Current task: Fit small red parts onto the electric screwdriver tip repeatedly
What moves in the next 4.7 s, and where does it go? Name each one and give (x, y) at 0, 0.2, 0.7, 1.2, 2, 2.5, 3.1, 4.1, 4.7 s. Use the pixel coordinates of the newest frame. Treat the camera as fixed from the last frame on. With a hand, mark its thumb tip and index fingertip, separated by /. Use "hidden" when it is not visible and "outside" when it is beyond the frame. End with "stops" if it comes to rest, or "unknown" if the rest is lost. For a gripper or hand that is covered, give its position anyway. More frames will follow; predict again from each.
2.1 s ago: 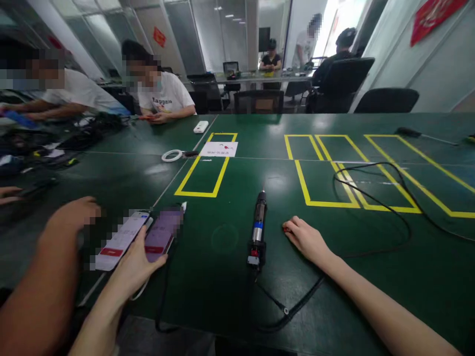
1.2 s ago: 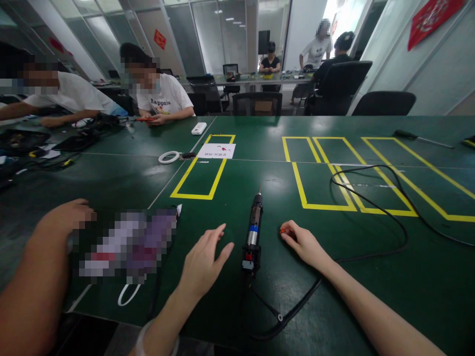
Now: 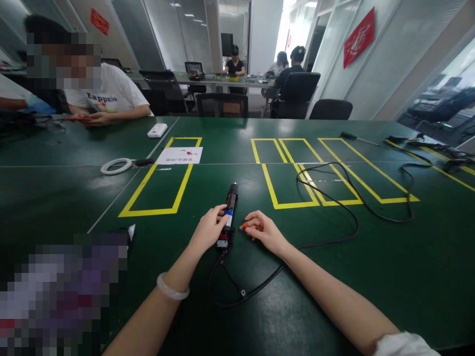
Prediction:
black corded electric screwdriver: (229, 217) (228, 216) (231, 214) (231, 210) (230, 210) (231, 210) (230, 209) (170, 199) (165, 196)
small red part: (244, 226) (242, 229) (246, 228) (243, 229) (239, 231) (237, 230) (234, 229) hidden hidden
left hand: (227, 216)/(228, 207) (226, 236)/(227, 214) (231, 243)/(232, 218) (233, 233)/(230, 212) (235, 236)/(230, 213) (236, 236)/(231, 213) (239, 231)/(233, 207) (174, 216)/(161, 204) (167, 216)/(156, 207)
right hand: (244, 231)/(246, 222) (243, 231)/(242, 222) (246, 225)/(245, 222) (243, 233)/(242, 227) (240, 234)/(240, 232) (239, 235)/(238, 230) (248, 230)/(238, 226) (247, 227)/(241, 228) (241, 236)/(243, 241)

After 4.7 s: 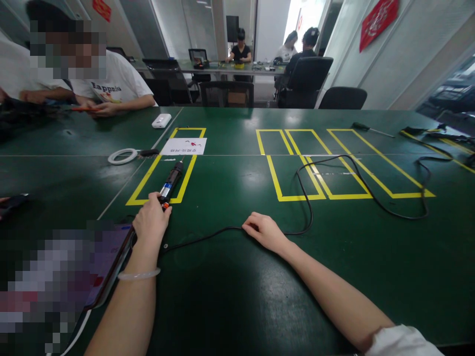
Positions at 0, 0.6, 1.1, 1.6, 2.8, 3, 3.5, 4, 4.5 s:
black corded electric screwdriver: (168, 185) (171, 186) (171, 186) (171, 186) (233, 218) (240, 217) (243, 214) stops
small red part: hidden (196, 198) (249, 236) (254, 242) (265, 271) (262, 241) (253, 236) (250, 238) (248, 237)
left hand: (171, 204)/(160, 196) (202, 203)/(200, 199) (248, 241)/(247, 239) (236, 228)/(234, 219) (241, 250)/(239, 224) (249, 253)/(247, 226) (246, 252)/(249, 227) (252, 248)/(250, 227) (254, 242)/(249, 227)
right hand: (244, 226)/(246, 232) (248, 248)/(263, 248) (253, 249)/(258, 251) (254, 246)/(254, 241) (265, 275)/(264, 264) (263, 246)/(263, 239) (255, 241)/(255, 239) (251, 237)/(254, 238) (253, 233)/(252, 233)

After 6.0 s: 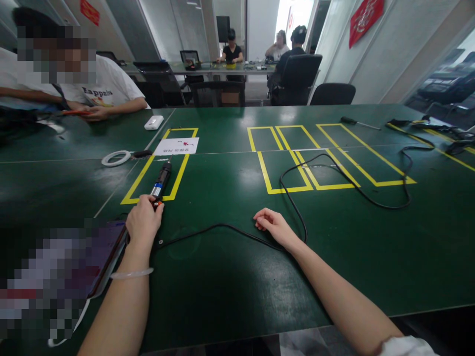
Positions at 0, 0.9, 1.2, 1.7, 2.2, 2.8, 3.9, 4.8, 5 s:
black corded electric screwdriver: (159, 185) (159, 186) (159, 186) (159, 186) (160, 186) (226, 202) (231, 203) stops
small red part: hidden (183, 198) (246, 223) (245, 227) (246, 226) (245, 223) (240, 224) stops
left hand: (162, 203)/(154, 199) (189, 203)/(187, 199) (242, 226)/(246, 220) (232, 222)/(235, 206) (168, 205)/(160, 190) (234, 236)/(232, 210) (240, 239)/(238, 214) (238, 228)/(238, 214) (237, 228)/(237, 214)
right hand: (257, 219)/(255, 220) (246, 236)/(247, 241) (247, 225)/(246, 226) (244, 230)/(247, 226) (245, 230)/(246, 223) (243, 225)/(247, 223) (243, 225)/(243, 223) (247, 227)/(238, 224) (246, 227)/(238, 224)

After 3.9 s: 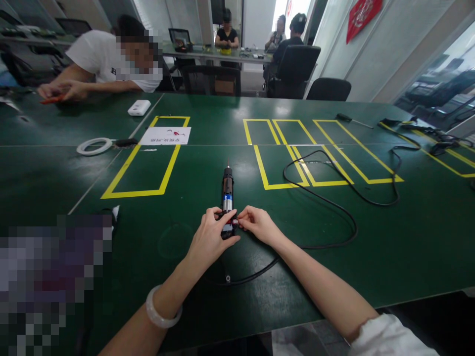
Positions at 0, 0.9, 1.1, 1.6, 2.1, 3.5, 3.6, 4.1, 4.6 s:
black corded electric screwdriver: (228, 200) (227, 199) (226, 200) (197, 190) (151, 181) (149, 182) (149, 182) (153, 182) (219, 200)
small red part: (236, 222) (233, 223) (233, 223) (195, 213) hidden (237, 227) (239, 227) (241, 223) (243, 225)
left hand: (236, 237)/(234, 211) (235, 226)/(234, 211) (233, 226)/(233, 211) (201, 216)/(201, 203) (156, 202)/(154, 192) (239, 232)/(237, 228) (233, 226)/(232, 219) (161, 202)/(147, 188) (224, 229)/(217, 203)

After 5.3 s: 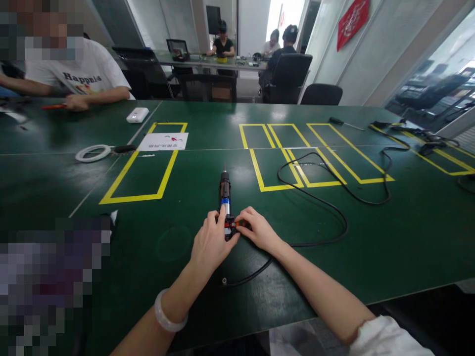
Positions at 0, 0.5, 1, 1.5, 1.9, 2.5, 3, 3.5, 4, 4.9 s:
black corded electric screwdriver: (225, 204) (225, 202) (225, 202) (223, 201) (185, 192) (148, 184) (148, 185) (148, 185) (148, 185) (184, 192)
small red part: (236, 224) (235, 225) (229, 226) (223, 227) (183, 216) (147, 205) (142, 201) (233, 218) (238, 224) (242, 217)
left hand: (235, 233)/(227, 207) (235, 228)/(226, 205) (232, 228)/(225, 205) (226, 228)/(221, 205) (190, 214)/(179, 196) (155, 205)/(141, 203) (150, 201)/(141, 203) (233, 221)/(237, 214) (235, 226)/(238, 214) (192, 215)/(180, 198)
right hand: (238, 227)/(235, 224) (243, 226)/(235, 221) (246, 220)/(243, 220) (247, 216)/(244, 218) (247, 217)/(244, 219) (246, 218)/(243, 219) (239, 227)/(240, 231) (242, 217)/(240, 219) (239, 223)/(240, 222) (241, 219)/(244, 213)

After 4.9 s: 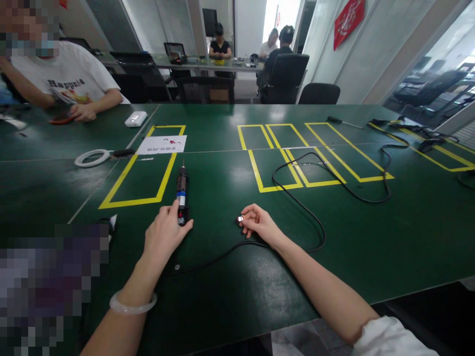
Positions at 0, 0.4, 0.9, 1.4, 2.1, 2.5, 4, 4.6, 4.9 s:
black corded electric screwdriver: (182, 196) (221, 202) (227, 203) (227, 204) (227, 202) (210, 201) (143, 187) stops
small red part: (240, 220) (238, 223) (237, 220) (233, 224) (231, 223) (210, 224) (186, 198) (237, 223) (236, 221)
left hand: (191, 218)/(179, 201) (231, 233)/(223, 207) (233, 234)/(226, 207) (233, 235)/(225, 208) (233, 224)/(225, 203) (214, 224)/(206, 203) (189, 204)/(187, 198) (240, 225)/(239, 223) (238, 226)/(237, 218)
right hand: (240, 221)/(243, 215) (239, 225)/(242, 222) (238, 222)/(239, 220) (234, 226)/(235, 223) (246, 227)/(233, 223) (247, 224)/(237, 223) (245, 223)/(237, 225) (239, 222)/(239, 222) (239, 226)/(238, 219)

